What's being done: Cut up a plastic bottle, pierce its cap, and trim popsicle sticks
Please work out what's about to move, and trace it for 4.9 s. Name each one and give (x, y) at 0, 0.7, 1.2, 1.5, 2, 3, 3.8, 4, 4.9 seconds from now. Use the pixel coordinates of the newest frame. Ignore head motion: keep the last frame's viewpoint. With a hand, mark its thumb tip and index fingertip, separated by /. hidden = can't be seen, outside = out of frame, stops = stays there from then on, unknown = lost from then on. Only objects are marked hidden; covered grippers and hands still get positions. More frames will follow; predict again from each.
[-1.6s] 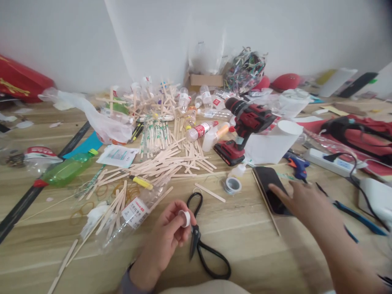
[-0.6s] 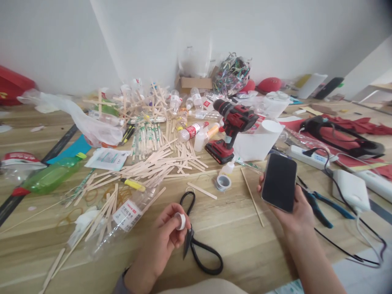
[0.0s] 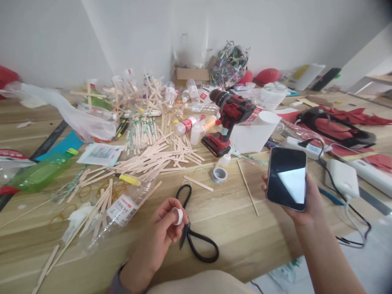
black smartphone: (287, 178) (275, 172) (265, 175) (259, 174) (253, 175) stops
white bottle cap: (178, 216) (178, 224) (175, 226) (176, 225) (176, 222) hidden (170, 211) stops
black scissors: (187, 227) (187, 227) (187, 227) (187, 227) (187, 227) (195, 205) (200, 197) (205, 206) (196, 222)
thin wooden skewer: (247, 187) (247, 187) (279, 205) (283, 197) (288, 185) stops
left hand: (183, 210)/(177, 213) (183, 219)/(178, 221) (180, 218)/(175, 221) (181, 217)/(175, 221) (183, 215)/(180, 215) (182, 220)/(182, 228) (174, 213)/(177, 198) (174, 215)/(176, 195) (173, 215)/(172, 191)
right hand: (302, 170)/(277, 163) (300, 168)/(271, 164) (280, 166)/(260, 168) (270, 162)/(256, 170) (212, 222)/(210, 218) (209, 212)/(208, 222) (192, 207)/(184, 199) (194, 212)/(189, 199) (196, 222)/(193, 211)

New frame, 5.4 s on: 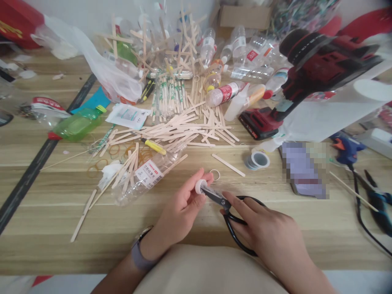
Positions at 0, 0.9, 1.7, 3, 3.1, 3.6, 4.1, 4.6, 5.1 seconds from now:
black scissors: (226, 205) (231, 206) (229, 204) (232, 204) (232, 204) (233, 201) (229, 202) stops
left hand: (208, 192)/(205, 168) (200, 183)/(202, 174) (204, 188)/(202, 179) (202, 184)/(205, 180) (202, 185)/(205, 180) (198, 178)/(205, 185) (196, 177)/(203, 185) (196, 178)/(202, 184) (196, 177)/(200, 188)
right hand: (234, 209)/(225, 194) (229, 216)/(228, 199) (230, 215)/(230, 198) (232, 212)/(238, 203) (231, 209)/(238, 204) (238, 205)/(240, 200) (227, 206)/(236, 202) (227, 205)/(236, 204) (228, 204)/(238, 207)

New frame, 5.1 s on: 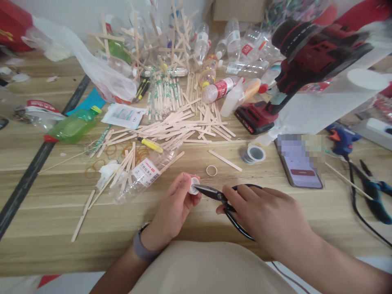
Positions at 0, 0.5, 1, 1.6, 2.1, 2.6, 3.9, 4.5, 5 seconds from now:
white bottle cap: (194, 186) (192, 188) (193, 190) (193, 192) (193, 193) (196, 185) (199, 192) (196, 184) (197, 184)
black scissors: (222, 197) (226, 196) (221, 198) (224, 195) (221, 199) (224, 198) (225, 208) (231, 200) (224, 202)
left hand: (192, 173)/(197, 183) (190, 171)/(198, 183) (189, 171)/(198, 187) (192, 178)/(194, 190) (193, 176)/(194, 193) (188, 175)/(201, 183) (195, 178)/(205, 196) (190, 175)/(200, 182) (190, 177)/(200, 181)
right hand: (223, 198)/(234, 201) (220, 203)/(231, 196) (221, 199)/(233, 202) (221, 198)/(230, 194) (222, 199)/(231, 201) (219, 204)/(231, 199) (236, 215)/(224, 227) (222, 214)/(231, 202) (218, 214)/(230, 207)

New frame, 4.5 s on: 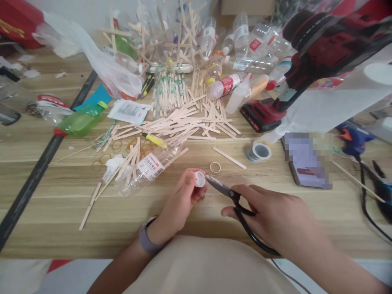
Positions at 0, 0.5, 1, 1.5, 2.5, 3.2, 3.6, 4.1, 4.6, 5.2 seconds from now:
white bottle cap: (200, 179) (200, 180) (200, 179) (201, 180) (200, 183) (201, 183) (199, 183) (198, 191) (198, 196) (200, 188)
black scissors: (235, 196) (227, 198) (226, 195) (229, 194) (227, 194) (225, 194) (225, 193) (225, 196) (232, 197) (227, 202)
left hand: (194, 170)/(204, 177) (193, 172)/(204, 176) (196, 170)/(205, 180) (196, 170)/(205, 181) (196, 168)/(205, 187) (199, 170)/(207, 184) (196, 170)/(205, 186) (197, 174)/(194, 197) (203, 183)/(195, 205) (196, 171)/(196, 195)
right hand: (225, 209)/(235, 198) (221, 208)/(234, 203) (225, 199)/(235, 199) (221, 203)/(236, 197) (223, 196)/(237, 197) (226, 199)/(238, 200) (225, 193)/(239, 199) (231, 194)/(236, 196) (232, 199)/(239, 194) (220, 209)/(236, 205)

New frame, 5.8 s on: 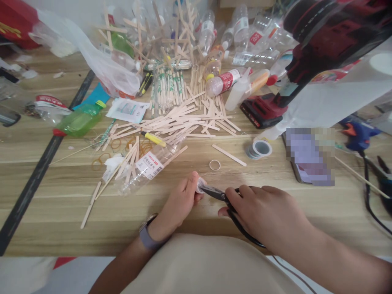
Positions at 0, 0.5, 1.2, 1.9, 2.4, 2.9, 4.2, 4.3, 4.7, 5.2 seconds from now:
white bottle cap: (200, 185) (199, 187) (199, 187) (200, 187) (197, 184) (196, 170) (197, 172) stops
black scissors: (225, 197) (224, 196) (228, 195) (229, 199) (228, 195) (231, 186) (232, 192) stops
left hand: (198, 172)/(201, 192) (197, 172)/(198, 192) (195, 170)/(197, 196) (197, 170)/(197, 196) (192, 167)/(196, 193) (195, 170)/(195, 166) (196, 176)/(197, 170) (197, 176)/(196, 173) (201, 178)/(198, 164) (203, 180)/(198, 165)
right hand: (227, 203)/(239, 203) (226, 196)/(238, 204) (221, 212)/(235, 196) (225, 209)/(238, 203) (220, 209)/(234, 200) (219, 197)/(226, 186) (224, 206)/(236, 195) (224, 206)/(236, 195) (221, 206)/(237, 201) (229, 196)/(240, 200)

